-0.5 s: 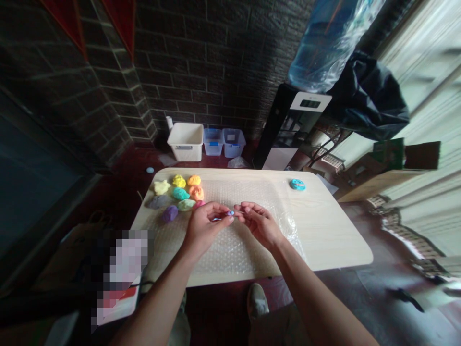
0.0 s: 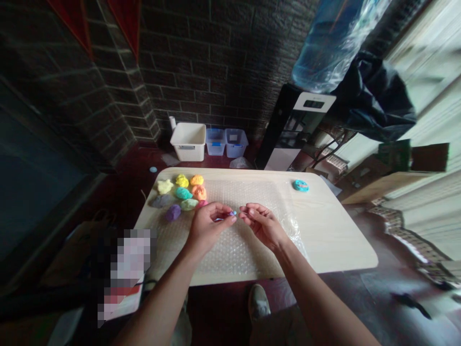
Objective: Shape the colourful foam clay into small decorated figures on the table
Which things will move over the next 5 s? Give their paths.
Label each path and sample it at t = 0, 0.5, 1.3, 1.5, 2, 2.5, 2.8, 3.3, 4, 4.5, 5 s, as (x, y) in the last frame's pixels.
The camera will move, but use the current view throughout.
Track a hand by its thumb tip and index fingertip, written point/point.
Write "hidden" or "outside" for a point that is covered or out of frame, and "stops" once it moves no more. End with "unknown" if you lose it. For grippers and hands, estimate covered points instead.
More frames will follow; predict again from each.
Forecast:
tiny purple clay ball: hidden hidden (252, 207) (253, 208) (255, 212) hidden hidden hidden (246, 210) stops
right hand: (252, 211)/(250, 207) (250, 211)/(249, 210) (254, 206)/(248, 206) (257, 207)/(254, 210) (257, 207)/(253, 211) (252, 207)/(247, 209) (250, 209)/(247, 209) (254, 208)/(251, 211) (246, 214)/(247, 209) stops

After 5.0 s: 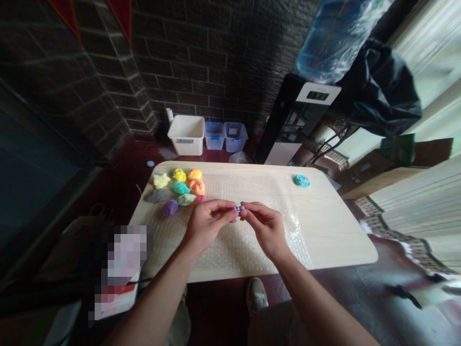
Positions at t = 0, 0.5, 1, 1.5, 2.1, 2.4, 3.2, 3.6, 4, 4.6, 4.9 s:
small purple and blue clay figure: (238, 208) (239, 208) (240, 207) (239, 207) (240, 209) (240, 209) (240, 209) (240, 208) (240, 207) (235, 217) (232, 227)
tiny purple clay ball: (242, 208) (243, 208) (243, 207) (243, 207) (243, 209) (244, 209) (243, 209) (243, 208) (243, 208) (238, 217) (237, 221)
left hand: (240, 211)/(237, 206) (239, 212)/(239, 204) (240, 209)/(236, 204) (239, 211)/(237, 204) (238, 212)/(238, 206) (238, 211)/(238, 205) (239, 212)/(238, 207) (240, 212)/(238, 206) (239, 211)/(235, 204) (216, 200)/(214, 200) (215, 213)/(218, 205)
right hand: (243, 213)/(241, 206) (242, 213)/(241, 206) (243, 213)/(245, 203) (244, 212)/(243, 208) (243, 213)/(242, 208) (243, 213)/(242, 209) (245, 212)/(243, 208) (244, 212)/(242, 208) (242, 215)/(242, 207) (238, 220)/(237, 220) (238, 229)/(236, 229)

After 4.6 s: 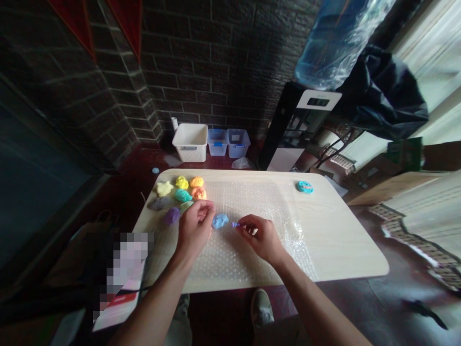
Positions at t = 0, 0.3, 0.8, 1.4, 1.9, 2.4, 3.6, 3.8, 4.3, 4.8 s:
small purple and blue clay figure: (236, 225) (234, 234) stops
tiny purple clay ball: (239, 225) (238, 229) (236, 235) stops
light blue clay lump: (220, 221) (220, 221) (223, 220) (194, 197) (239, 221) (233, 215) (223, 214) stops
peach clay lump: hidden hidden hidden (203, 231) (203, 231) (204, 229) (229, 223) (209, 209) (210, 209) (218, 214)
smaller peach clay lump: hidden hidden hidden hidden hidden hidden hidden (240, 218) (251, 214) (249, 225)
left hand: (217, 208)/(215, 207) (216, 220)/(219, 213) (220, 226)/(225, 211) (202, 200)/(197, 189) (240, 226)/(243, 205) (206, 231)/(204, 224) (228, 213)/(228, 211) (222, 208)/(221, 207) (222, 206)/(222, 205) (224, 208)/(230, 210)
right hand: (239, 227)/(238, 228) (239, 237)/(237, 237) (245, 230)/(240, 226) (246, 219)/(243, 219) (243, 216)/(238, 211) (233, 216)/(236, 208) (226, 233)/(228, 217) (232, 224)/(232, 221) (250, 206)/(252, 203) (255, 204)/(250, 211)

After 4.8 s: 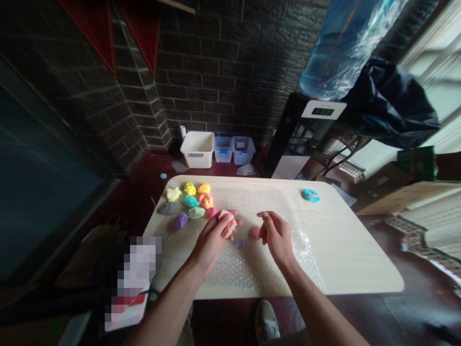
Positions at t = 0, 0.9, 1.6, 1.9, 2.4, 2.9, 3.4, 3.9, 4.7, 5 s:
peach clay lump: (226, 220) (216, 211) (230, 228) (236, 232) (244, 229) (217, 226) (213, 239) hidden hidden (200, 233)
left hand: (232, 214)/(237, 217) (213, 206)/(215, 209) (242, 226)/(237, 225) (241, 226)/(238, 222) (244, 229)/(244, 222) (214, 216)/(213, 211) (206, 228)/(211, 221) (227, 224)/(228, 219) (226, 223)/(230, 215) (196, 212)/(201, 200)
right hand: (262, 212)/(256, 218) (264, 213)/(261, 215) (240, 235)/(239, 226) (247, 226)/(241, 231) (253, 223)/(250, 229) (262, 215)/(260, 215) (250, 227)/(247, 219) (256, 224)/(252, 220) stops

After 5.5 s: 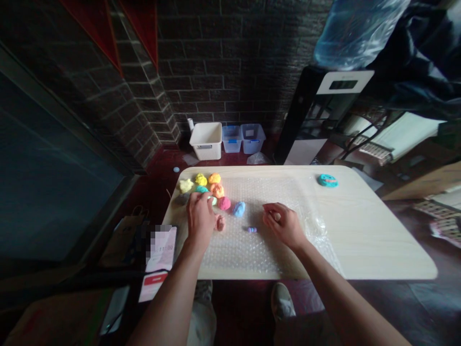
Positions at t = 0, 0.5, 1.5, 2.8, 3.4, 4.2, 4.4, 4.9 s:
light blue clay lump: (239, 209) (239, 209) (239, 209) (251, 218) (252, 211) (249, 216) (249, 216) (249, 220)
left hand: (210, 198)/(215, 196) (244, 210)/(247, 210) (242, 215)/(240, 208) (249, 208)/(256, 216) (248, 207)/(257, 206) (256, 211)/(258, 212) (258, 212)/(259, 215) (255, 211)/(257, 221)
right hand: (268, 213)/(264, 211) (270, 209)/(266, 208) (266, 210)/(264, 208) (257, 223)/(253, 217) (255, 218)/(254, 215) (257, 218)/(257, 224) (256, 219)/(258, 223) (259, 223)/(257, 223)

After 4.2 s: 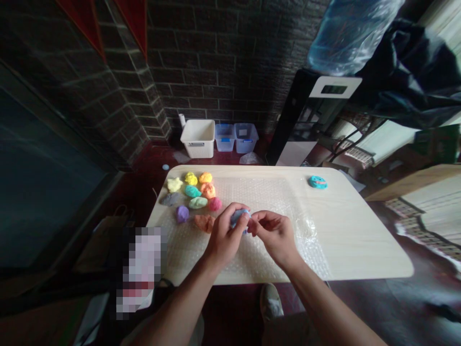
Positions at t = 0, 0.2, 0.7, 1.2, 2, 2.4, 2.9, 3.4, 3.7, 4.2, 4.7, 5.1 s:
left hand: (248, 213)/(250, 214) (250, 214)/(250, 217) (247, 213)/(248, 223) (243, 212)/(242, 225) (238, 214)/(244, 208) (239, 218)/(246, 211) (233, 222)/(246, 207) (244, 234)/(247, 232) (245, 235)/(246, 232) (244, 228)/(245, 228) (241, 223)/(243, 225) (239, 223)/(243, 224)
right hand: (248, 221)/(248, 227) (248, 222)/(249, 226) (250, 225)/(248, 226) (250, 221)/(242, 221) (258, 209)/(254, 207) (250, 218)/(255, 221) (260, 209)/(258, 209) (257, 213)/(261, 217) (262, 208)/(257, 211) (259, 214)/(259, 215) (260, 218)/(259, 216) (262, 220)/(266, 225)

